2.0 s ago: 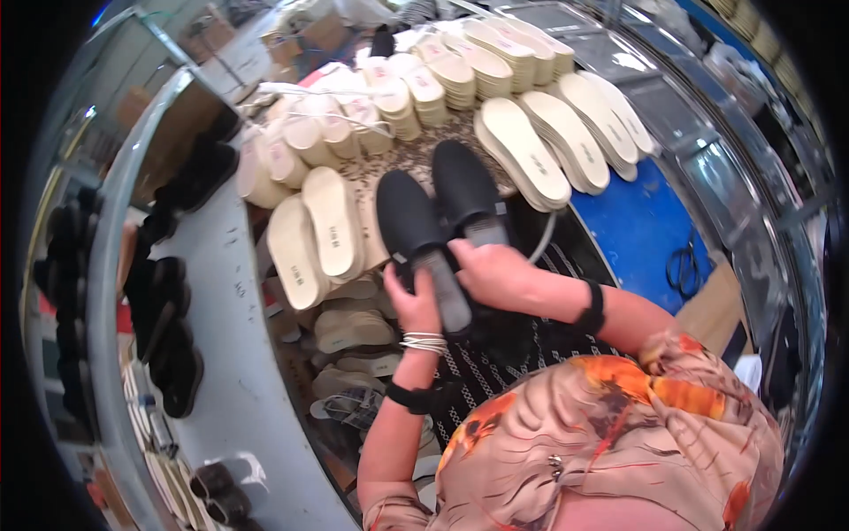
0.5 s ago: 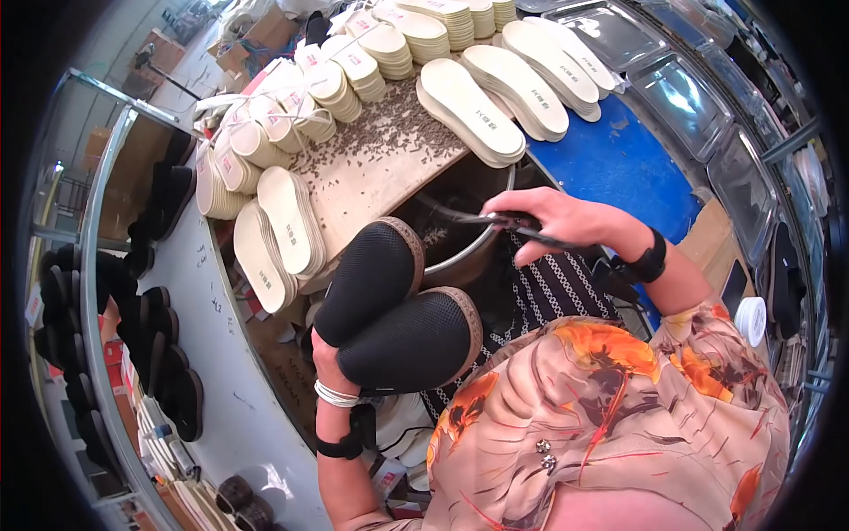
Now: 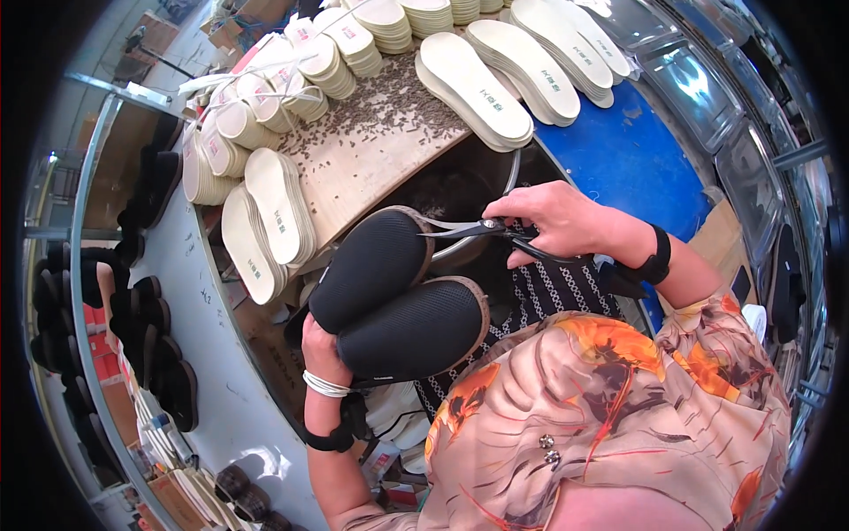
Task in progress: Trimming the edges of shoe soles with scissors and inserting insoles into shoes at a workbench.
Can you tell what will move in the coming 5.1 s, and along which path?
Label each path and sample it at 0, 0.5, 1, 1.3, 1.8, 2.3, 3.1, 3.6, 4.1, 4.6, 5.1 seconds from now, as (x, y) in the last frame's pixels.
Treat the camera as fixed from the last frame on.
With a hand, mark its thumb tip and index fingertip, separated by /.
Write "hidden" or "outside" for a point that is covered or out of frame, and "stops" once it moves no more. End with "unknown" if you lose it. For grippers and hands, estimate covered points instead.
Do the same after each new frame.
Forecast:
black-handled scissors: (494, 228) (503, 208) (509, 203) (662, 175) (680, 184) (679, 201) stops
pair of black slip-on shoes: (394, 303) (381, 288) (355, 275) (308, 277) (340, 255) (353, 227) (376, 206) stops
cream insole with green print: (592, 35) (592, 35) (592, 35) (592, 35) (592, 35) (592, 35) (592, 17) (575, 18) (606, 7) (434, 151) (388, 190)
cream insole with green print: (564, 40) (564, 40) (564, 40) (564, 40) (564, 40) (564, 40) (551, 29) (543, 36) (557, 23) (314, 242) (349, 216)
left hand: (356, 329)/(352, 305) (349, 324)/(346, 305) (332, 320)/(330, 306) (323, 293)/(321, 284) (358, 287)/(362, 285) (357, 242)/(358, 255) (609, 101)/(589, 69) (615, 82)/(605, 72) (581, 24)/(576, 20) (342, 313)/(340, 282) (405, 254)/(340, 224)
right hand: (513, 262)/(495, 216) (522, 248)/(507, 205) (526, 233)/(521, 203) (651, 168)/(657, 173) (671, 177)/(684, 179) (651, 143)/(655, 125) (619, 79)/(605, 60) (635, 78)/(624, 64) (642, 36)/(637, 32) (523, 195)/(508, 183) (433, 235)/(426, 166)

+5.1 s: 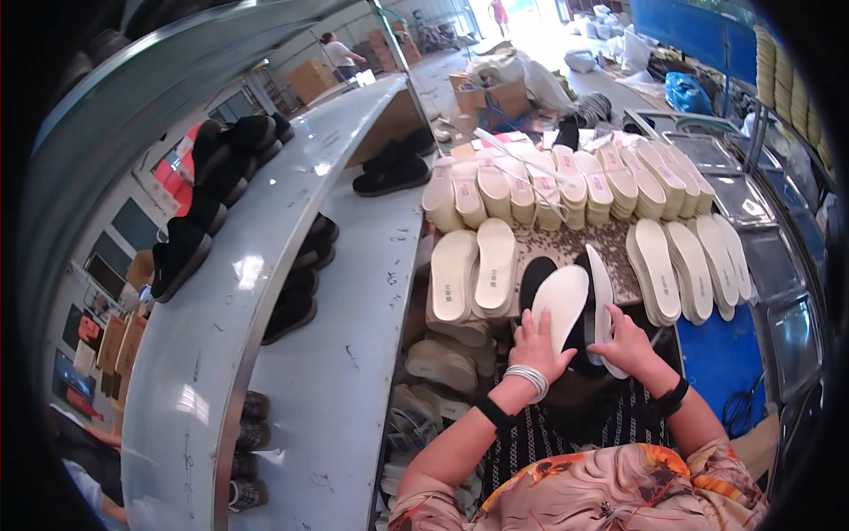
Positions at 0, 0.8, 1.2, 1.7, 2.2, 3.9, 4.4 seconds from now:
pair of black slip-on shoes: (564, 305) (564, 305) (568, 300) (564, 301) (563, 301) (535, 286) (294, 178)
cream insole with green print: (601, 305) (666, 356) (601, 349) (580, 368) hidden hidden hidden
cream insole with green print: (557, 308) (505, 368) (539, 352) (537, 374) (530, 369) hidden hidden
left hand: (572, 354)/(544, 310) (529, 352)/(530, 364) (546, 347)/(541, 346) (546, 342)/(541, 344) (547, 338)/(540, 338) (514, 293)/(506, 300) (324, 163)/(323, 165)
right hand: (595, 352)/(613, 306) (658, 343)/(653, 358) (593, 350)/(600, 352) (575, 352)/(574, 349) (566, 334)/(566, 337) (649, 337)/(648, 324) (615, 361)/(614, 351)

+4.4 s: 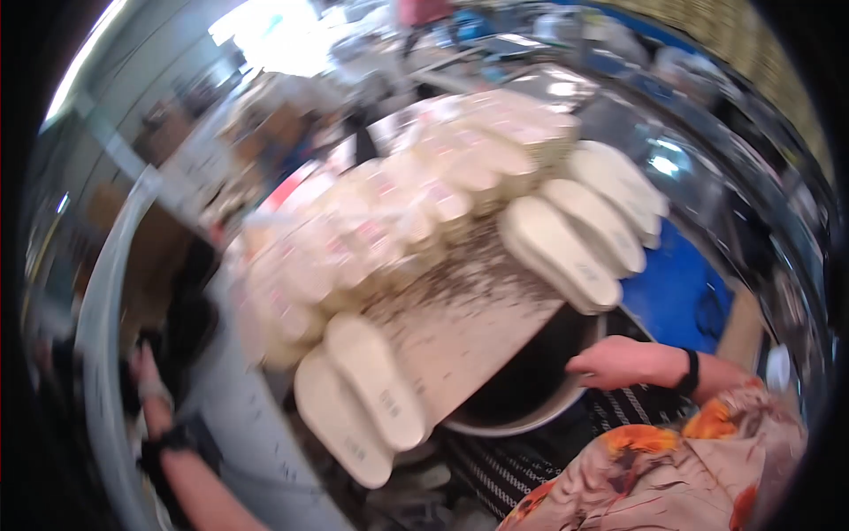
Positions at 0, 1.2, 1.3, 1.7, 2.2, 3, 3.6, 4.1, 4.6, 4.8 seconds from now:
black-handled scissors: (710, 312) (710, 312) (710, 312) (710, 312) (718, 314) (632, 372) (624, 405) (672, 346) (715, 331) (715, 325)
pair of black slip-on shoes: hidden (751, 223) (734, 227) (528, 378) (539, 370) (505, 457) (497, 455) (445, 459) (487, 441) (501, 430)
left hand: (143, 341)/(144, 341) (618, 378)/(608, 357) (615, 357)/(595, 329) (482, 409)/(457, 406) (542, 378)/(511, 392) (476, 482)/(467, 465) (467, 487)/(460, 469) (460, 497)/(457, 485) (510, 462)/(506, 449) (521, 453)/(519, 441)
right hand: (587, 385)/(578, 372) (745, 232)/(745, 249) (717, 278)/(725, 280) (555, 459)/(552, 442) (714, 315)/(721, 310) (637, 403)/(619, 359) (641, 427)/(625, 394) (654, 333)/(651, 322) (712, 314)/(718, 301) (652, 364)/(638, 335)

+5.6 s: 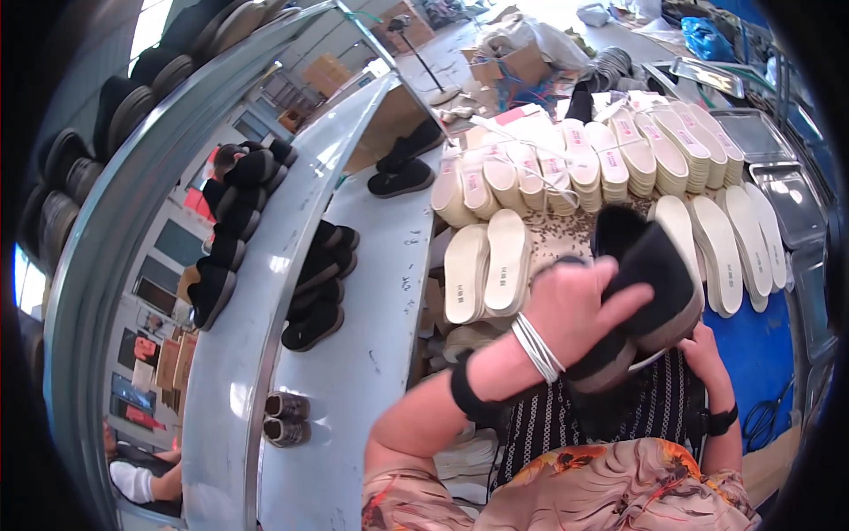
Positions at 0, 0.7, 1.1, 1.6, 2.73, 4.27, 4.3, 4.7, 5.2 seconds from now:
black-handled scissors: (765, 416) (765, 416) (765, 416) (765, 416) (777, 410) (642, 365) (641, 369) (637, 376) (639, 364)
pair of black slip-on shoes: (630, 299) (397, 76) hidden hidden hidden hidden hidden hidden hidden
pair of purple-grey plaid shoes: hidden hidden hidden hidden (609, 305) (549, 357) (548, 356) (551, 348) (538, 350)
left hand: (639, 295)/(600, 292) (400, 74)/(394, 57) (625, 372)/(642, 362) (634, 382)/(647, 365) (594, 312)/(571, 302) (515, 361)/(528, 350) (514, 359)/(527, 348) (514, 348)/(528, 337) (514, 349)/(521, 344)
right hand: (673, 338)/(678, 311) (691, 379)/(697, 359) unknown

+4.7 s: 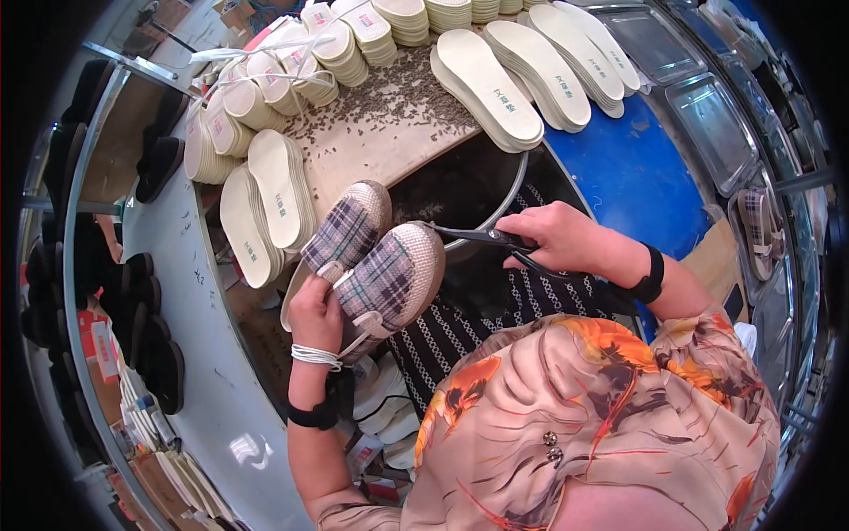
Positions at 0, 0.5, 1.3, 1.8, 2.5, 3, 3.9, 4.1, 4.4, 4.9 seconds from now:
black-handled scissors: (496, 238) (489, 223) (450, 257) (436, 277) (671, 216) hidden hidden hidden hidden hidden
pair of purple-grey plaid shoes: (367, 265) (358, 276) (323, 262) (341, 253) (397, 196) stops
white-backed insole with pink print: hidden hidden hidden hidden (270, 70) (270, 70) (271, 33) (329, 20) (371, 32) (433, 55)
left hand: (331, 291)/(338, 269) (333, 290)/(338, 280) (324, 288)/(349, 263) (325, 271)/(355, 242) (338, 217)/(333, 207) (256, 95)/(234, 88) (252, 107)/(249, 103) (245, 114)/(244, 103) (236, 136)/(216, 128) (204, 156)/(195, 151)
right hand: (512, 268)/(502, 230) (501, 259)/(498, 222) (467, 284)/(459, 247) (466, 299)/(451, 263) (676, 196)/(689, 186) (309, 114)/(308, 107) (306, 4)/outside outside outside (534, 29)/outside

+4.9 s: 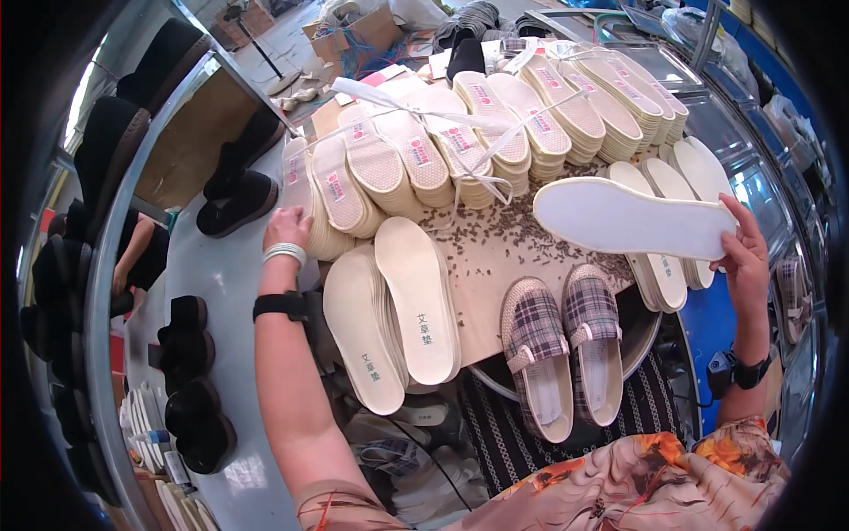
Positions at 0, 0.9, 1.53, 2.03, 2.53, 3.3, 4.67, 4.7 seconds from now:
pair of purple-grey plaid shoes: (565, 348) (565, 348) (565, 346) (552, 337) (544, 380) hidden hidden hidden
pair of red plaid shoes: (792, 299) (792, 299) (792, 299) (792, 299) (792, 299) (792, 299) (541, 306) (534, 311)
white-backed insole with pink print: (637, 222) (686, 392) (593, 367) (577, 348) (576, 394) hidden hidden hidden
white-backed insole with pink print: (296, 186) outside (561, 379) (542, 367) hidden hidden hidden hidden
left hand: (313, 220)/(298, 208) (460, 475)/(475, 463) (532, 392)/(524, 381) (530, 389)/(526, 377) (535, 407)/(526, 393) outside/(281, 522) (548, 348)/(501, 316) (529, 350)/(484, 321)
right hand: (726, 234)/(723, 193) (725, 380)/(727, 355) (592, 404)/(592, 393) (588, 396)/(583, 385) (666, 410)/(659, 398) (672, 364)/(666, 342) (599, 413)/(620, 389) (568, 430)/(588, 404)

